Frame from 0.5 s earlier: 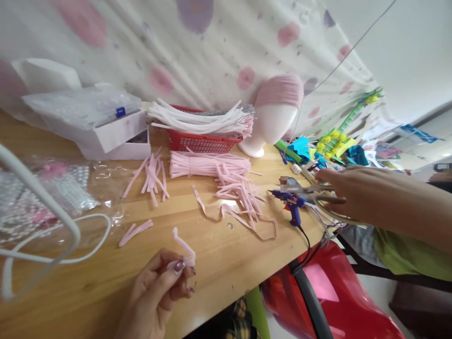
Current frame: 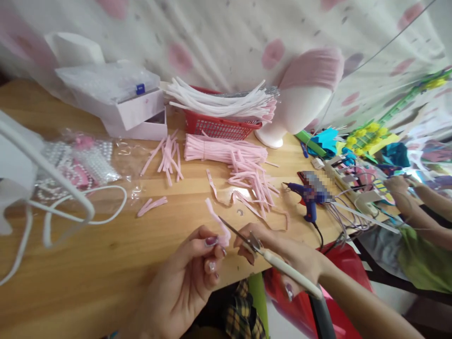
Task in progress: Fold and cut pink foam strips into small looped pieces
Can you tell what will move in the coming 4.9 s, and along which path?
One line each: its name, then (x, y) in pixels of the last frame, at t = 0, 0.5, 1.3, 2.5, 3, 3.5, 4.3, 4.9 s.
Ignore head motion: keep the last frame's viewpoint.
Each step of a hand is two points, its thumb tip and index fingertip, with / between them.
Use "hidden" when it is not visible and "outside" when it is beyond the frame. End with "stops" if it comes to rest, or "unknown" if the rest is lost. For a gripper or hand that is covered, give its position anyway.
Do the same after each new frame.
white-handled scissors: (265, 252) (269, 254) (267, 252) (241, 222) (247, 222) stops
short pink foam strip: (220, 226) (235, 228) (239, 229) (166, 207) (156, 181) (198, 185) (229, 234) (224, 235)
left hand: (216, 245)/(210, 237) (229, 245)/(229, 239) (230, 247)/(235, 238) (168, 218)/(165, 203) (153, 191)/(154, 192) (194, 191)/(197, 193) (224, 232)/(228, 233) unknown
right hand: (295, 319)/(242, 251) (307, 318)/(244, 252) (283, 305)/(241, 250) (251, 228)/(240, 224) (263, 227)/(257, 234) (257, 225)/(251, 231) (245, 241)/(231, 245) (236, 232)/(232, 239)

